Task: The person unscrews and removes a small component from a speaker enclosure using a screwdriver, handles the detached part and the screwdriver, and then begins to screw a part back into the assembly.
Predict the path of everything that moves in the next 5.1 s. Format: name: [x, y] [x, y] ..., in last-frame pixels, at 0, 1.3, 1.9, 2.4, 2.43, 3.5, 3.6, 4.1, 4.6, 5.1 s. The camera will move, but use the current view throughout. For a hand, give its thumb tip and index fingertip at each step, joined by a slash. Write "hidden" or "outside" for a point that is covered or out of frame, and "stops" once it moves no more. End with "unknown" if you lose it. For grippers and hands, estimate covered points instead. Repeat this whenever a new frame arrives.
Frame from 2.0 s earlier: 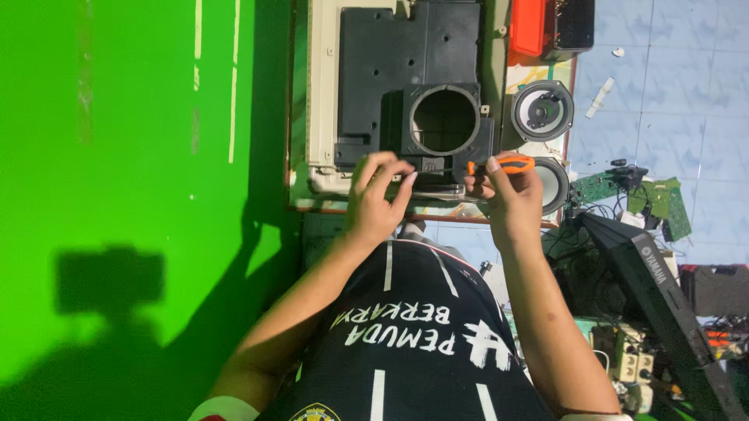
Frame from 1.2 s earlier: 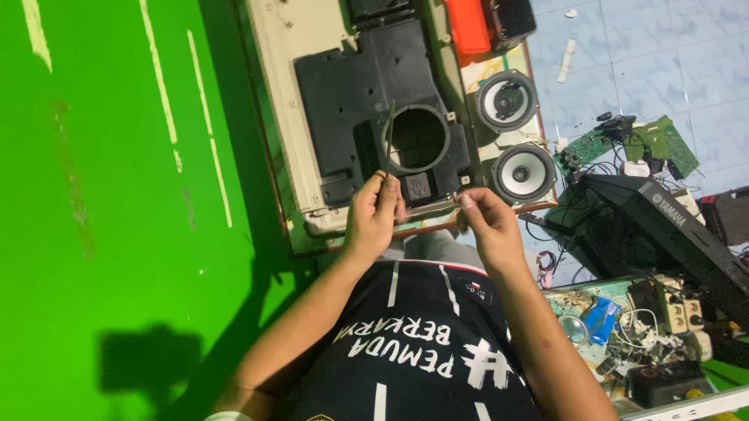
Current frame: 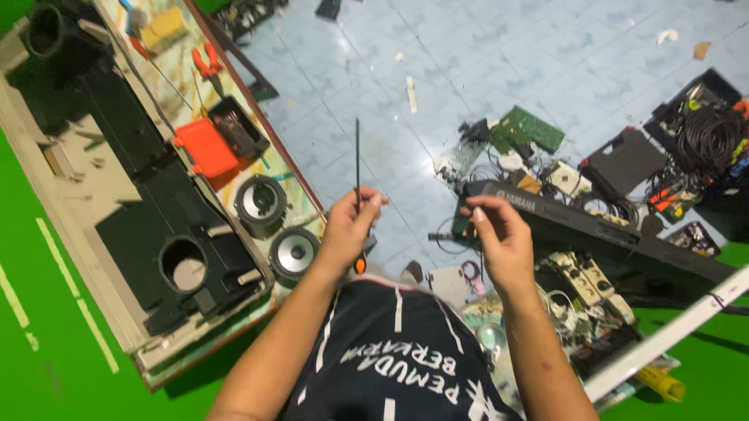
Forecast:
orange-handled screwdriver: [358, 201] [302, 68] [255, 71] [195, 98] [191, 99] [232, 137] [231, 140] [236, 138] [240, 136] [245, 133]
small metal screw: [465, 203] [424, 39] [304, 18] [209, 0] [206, 8] hidden hidden hidden hidden hidden
left hand: [378, 199]/[385, 203] [314, 59]/[325, 72] [268, 54]/[278, 76] [195, 81]/[215, 93] [192, 81]/[209, 89] [241, 132]/[238, 141] [243, 135]/[239, 143] [257, 137]/[239, 150] [256, 140]/[245, 150] [254, 136]/[237, 146]
right hand: [474, 215]/[470, 204] [428, 36]/[424, 44] outside outside [211, 4]/[211, 7] [252, 128]/[254, 136] [251, 131]/[253, 139] [253, 137]/[253, 145] stops

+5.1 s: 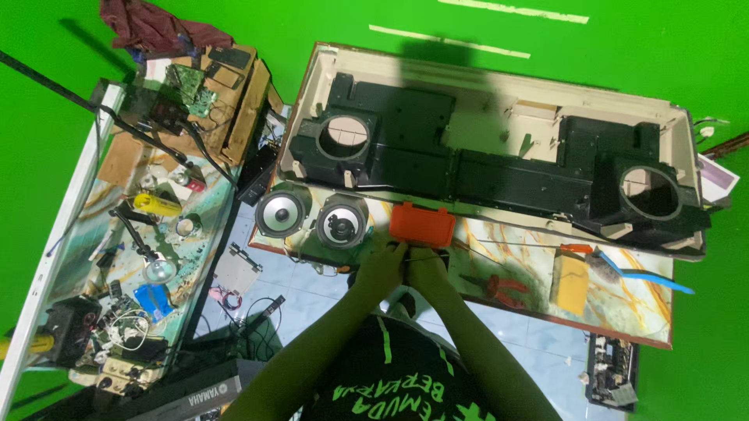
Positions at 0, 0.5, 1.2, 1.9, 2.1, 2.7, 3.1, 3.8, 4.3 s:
orange-handled screwdriver: [410, 260] [410, 260] [420, 267] [426, 236] [435, 243] [464, 263] [468, 282] [470, 273] [345, 260]
left hand: [400, 264]/[405, 244] [415, 275]/[412, 248] [417, 260]/[413, 257] [426, 236]/[429, 239] [421, 232]/[420, 230] [429, 233]/[428, 231] [422, 236]/[424, 227] [351, 231]/[354, 228] [218, 272]/[223, 260]
right hand: [406, 263]/[405, 256] [421, 264]/[418, 254] [434, 255]/[433, 252] [440, 239]/[433, 237] [446, 240]/[453, 228] [445, 235]/[453, 226] [448, 237]/[449, 226] [391, 241]/[390, 230] [268, 253]/[264, 249]

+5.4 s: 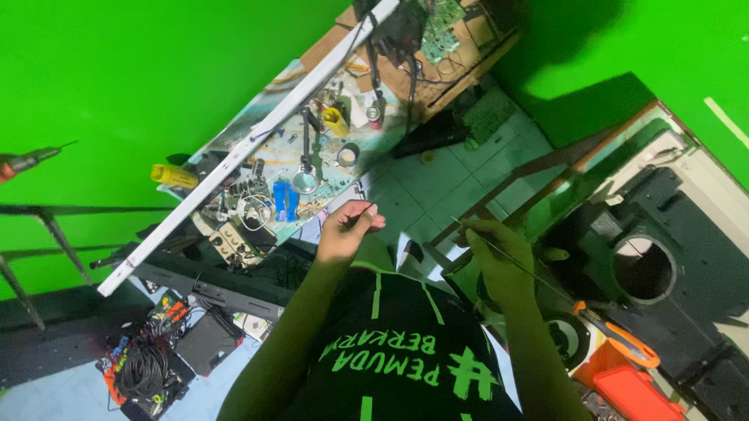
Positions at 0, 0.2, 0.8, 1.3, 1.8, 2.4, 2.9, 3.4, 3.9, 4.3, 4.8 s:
orange-handled screwdriver: [568, 299] [578, 297] [565, 243] [557, 214] [609, 212] [621, 223] [638, 217] [647, 222] [650, 215] [636, 234] [623, 281]
left hand: [370, 212]/[374, 210] [391, 189]/[395, 187] [437, 107]/[440, 108] [478, 70]/[477, 76] [539, 70]/[538, 79] [555, 70]/[552, 77] [557, 73]/[553, 81] [624, 89]/[620, 99] [689, 112]/[680, 121] [692, 139]/[686, 146] [682, 176]/[673, 185]
right hand: [470, 238]/[465, 226] [483, 226]/[478, 216] [506, 160]/[508, 152] [524, 126]/[529, 119] [568, 124]/[572, 115] [580, 133]/[585, 126] [594, 129]/[601, 120] [640, 131]/[639, 131] [688, 145]/[684, 148] [687, 171]/[681, 174] [681, 223]/[675, 223]

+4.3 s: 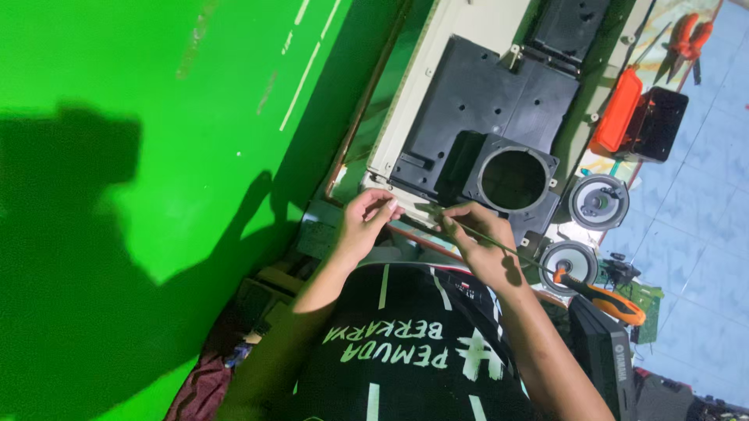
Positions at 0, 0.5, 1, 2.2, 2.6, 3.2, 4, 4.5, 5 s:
orange-handled screwdriver: [550, 271] [598, 262] [596, 277] [586, 303] [578, 305] [573, 301] [548, 292] stops
left hand: [393, 203]/[395, 199] [425, 192]/[430, 188] [449, 191]/[454, 190] [472, 205]/[478, 208] [467, 206]/[473, 208] [469, 208]/[474, 211] [458, 214]/[471, 202] [458, 212]/[463, 207] [457, 214]/[469, 200]
right hand: [447, 223]/[445, 218] [496, 207]/[492, 204] [508, 212]/[507, 205] [499, 227]/[498, 224] [495, 226]/[497, 223] [489, 227]/[491, 224] [480, 224]/[482, 220] stops

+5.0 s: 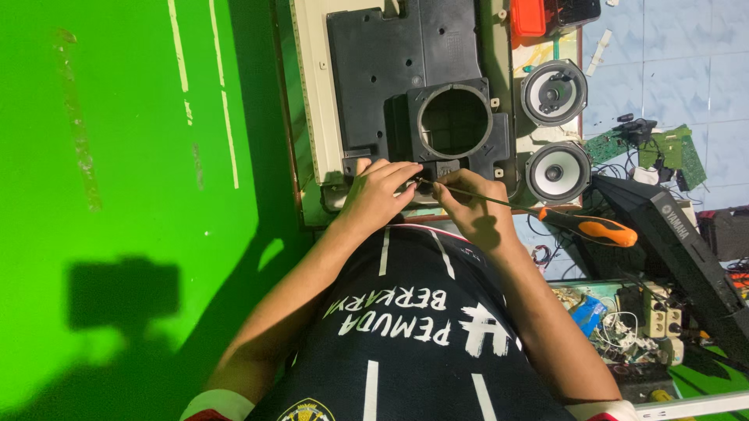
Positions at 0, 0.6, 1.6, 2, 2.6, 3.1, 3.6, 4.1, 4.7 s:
orange-handled screwdriver: [536, 213] [512, 207] [487, 199] [480, 198] [477, 196] [471, 198] [469, 196] [467, 195] [452, 177]
left hand: [415, 187]/[419, 168] [411, 188]/[413, 177] [398, 181]/[399, 170] [391, 180]/[390, 171] [387, 176]/[385, 167] [389, 174]/[386, 166] [390, 174]/[388, 165] [392, 176]/[390, 166] [398, 165]/[402, 152]
right hand: [437, 187]/[441, 182] [437, 188]/[439, 181] [429, 185]/[432, 178] [428, 184]/[431, 175] [430, 184]/[433, 176] [429, 186]/[432, 176] [429, 183]/[430, 176] [428, 182]/[428, 174] [424, 177]/[424, 173]

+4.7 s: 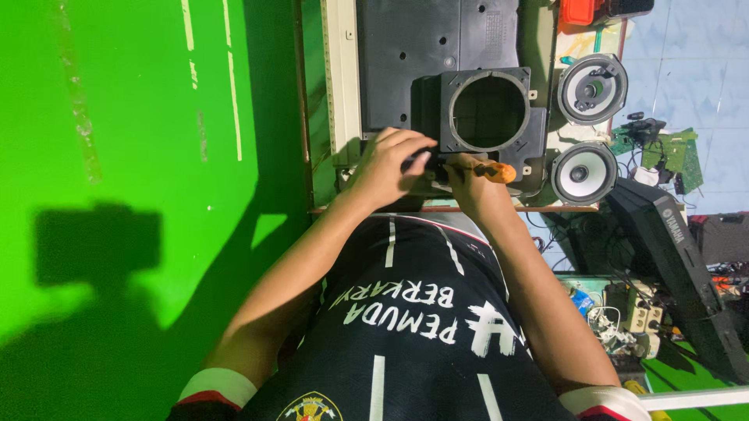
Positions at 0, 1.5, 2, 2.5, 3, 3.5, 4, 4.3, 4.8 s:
orange-handled screwdriver: [480, 171] [493, 172] [490, 176] [496, 172] [469, 169] [479, 155] [486, 154] [486, 159] [478, 167]
left hand: [428, 155]/[433, 141] [468, 182]/[492, 160] [467, 185]/[500, 163] [469, 183]/[490, 157] [457, 173]/[456, 172] [462, 167]/[468, 162] [450, 168]/[473, 154] [464, 172]/[475, 161] [474, 176]/[469, 168]
right hand: [449, 168]/[449, 164] [486, 179]/[503, 162] [478, 174]/[511, 176] [483, 172]/[502, 156] [467, 189]/[469, 135] [475, 169]/[496, 148] [484, 167]/[495, 140] [480, 169]/[495, 150] [480, 179]/[485, 153]

